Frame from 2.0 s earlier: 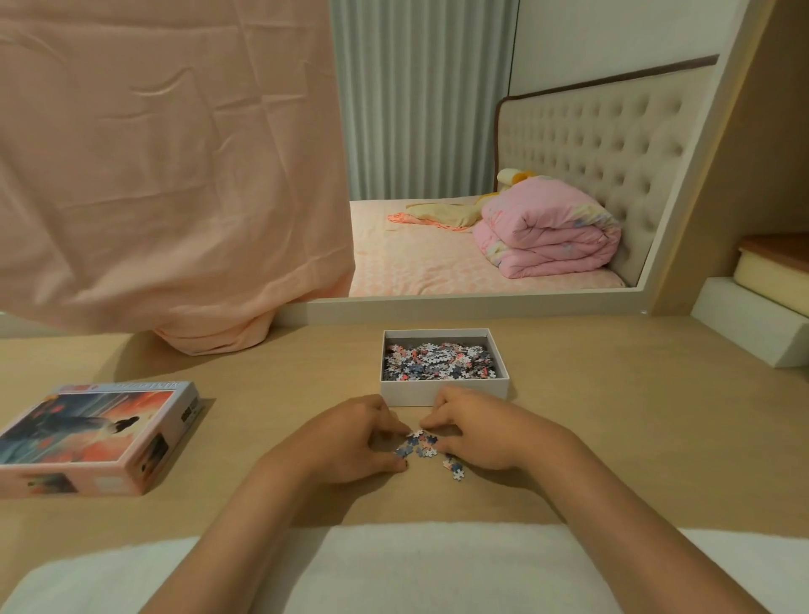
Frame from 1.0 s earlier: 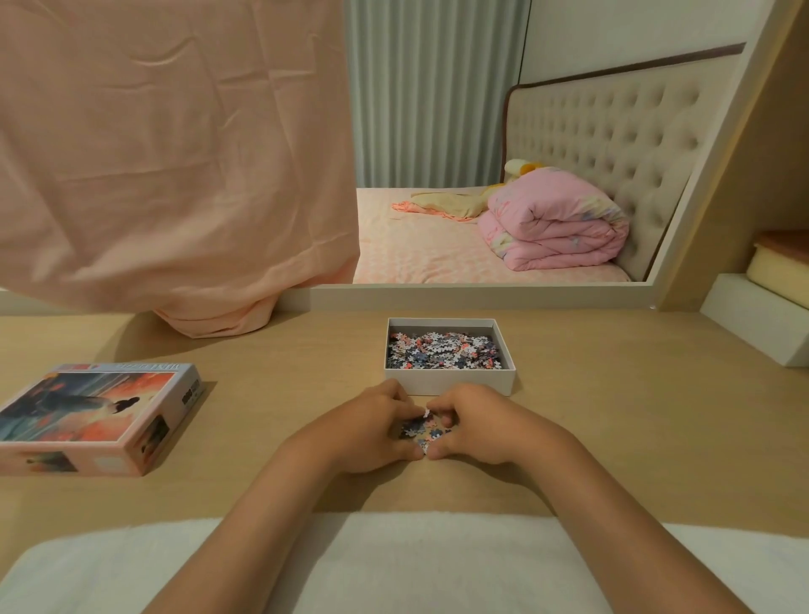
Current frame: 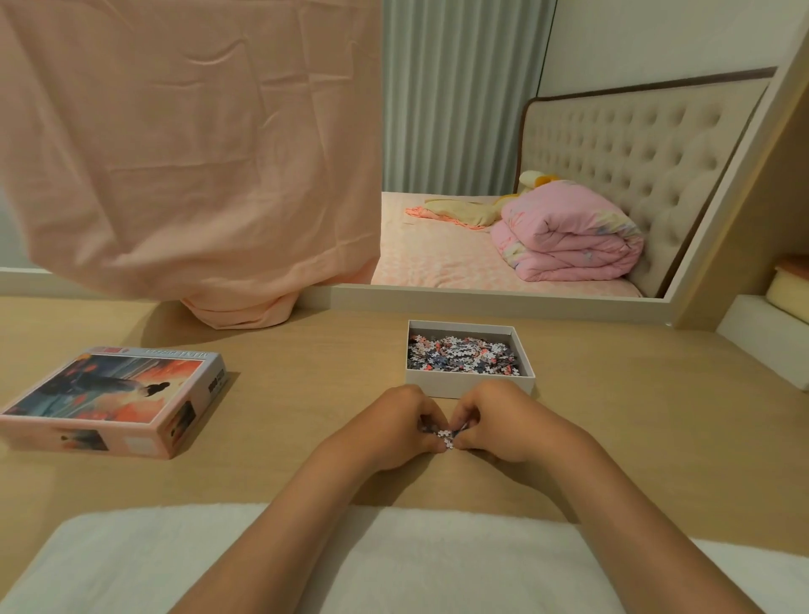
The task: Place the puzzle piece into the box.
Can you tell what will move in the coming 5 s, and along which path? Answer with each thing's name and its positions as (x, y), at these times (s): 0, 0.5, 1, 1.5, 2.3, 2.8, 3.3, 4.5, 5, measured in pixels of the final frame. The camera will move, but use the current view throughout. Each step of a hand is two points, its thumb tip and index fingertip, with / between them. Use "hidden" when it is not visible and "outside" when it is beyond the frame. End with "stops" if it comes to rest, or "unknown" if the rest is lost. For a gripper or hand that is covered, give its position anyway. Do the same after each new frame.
white puzzle box base with pieces: (468, 360) (468, 360) (468, 360) (468, 360) (468, 360) (468, 360) (468, 360) (464, 362) (454, 369)
bunch of loose puzzle pieces: (446, 434) (438, 434) (426, 402) (453, 353) hidden hidden hidden hidden hidden
dark blue puzzle piece: hidden (470, 445) (475, 446) (480, 446) (479, 448) (477, 445) (485, 348) hidden hidden
small bunch of orange and pale puzzle pieces: hidden hidden (437, 437) (437, 437) (438, 438) (434, 408) (447, 348) hidden hidden
left hand: (449, 443)/(450, 422) (441, 440)/(439, 429) (428, 401)/(433, 396) (457, 354)/(464, 347) (441, 443)/(443, 435) (438, 407)/(436, 403) (448, 352)/(450, 350) (445, 371)/(424, 326) (405, 363)/(380, 314)
right hand: (452, 441)/(448, 434) (470, 354)/(464, 338) (454, 444)/(452, 435) (479, 431)/(474, 435) (484, 444)/(476, 432) (480, 453)/(468, 442) (482, 349)/(480, 346) (487, 357)/(500, 335) (455, 352)/(470, 319)

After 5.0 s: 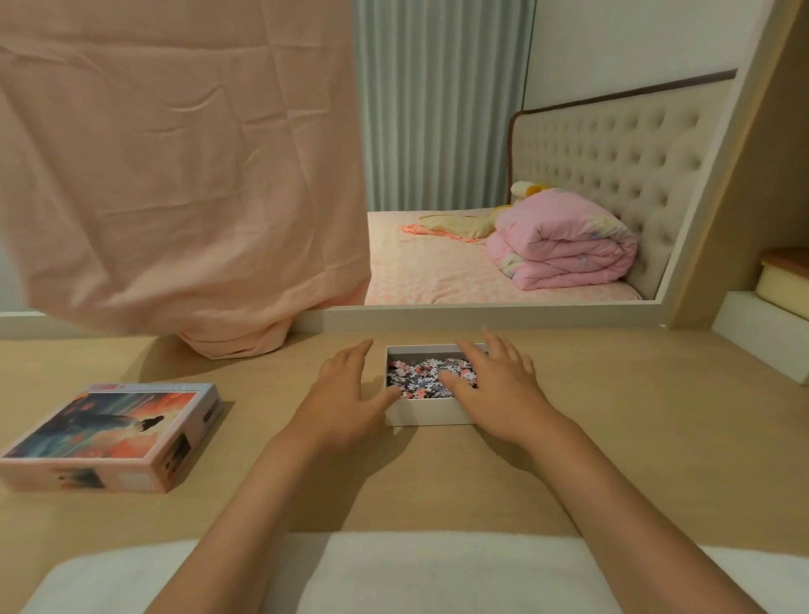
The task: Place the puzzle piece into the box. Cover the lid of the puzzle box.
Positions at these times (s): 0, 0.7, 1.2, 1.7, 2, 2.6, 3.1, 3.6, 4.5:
white puzzle box base with pieces: (442, 385) (445, 401) stops
pink illustrated puzzle box lid: (111, 433) (135, 424) (221, 415) (371, 332) (446, 344) (451, 355) (447, 353) (447, 356) (446, 363)
left hand: (393, 382)/(368, 335) (223, 409)/(213, 388) (245, 394)/(220, 371) (357, 341)/(341, 307) (407, 359)/(397, 318) (416, 388)/(401, 343) (407, 396)/(400, 345) (402, 395)/(396, 347) (429, 349)/(418, 327)
right hand: (442, 368)/(457, 334) (231, 449)/(245, 385) (251, 460)/(290, 370) (417, 344)/(429, 288) (490, 356)/(494, 313) (489, 347)/(488, 320) (488, 337)/(492, 314) (473, 400)/(482, 330) (452, 355)/(462, 322)

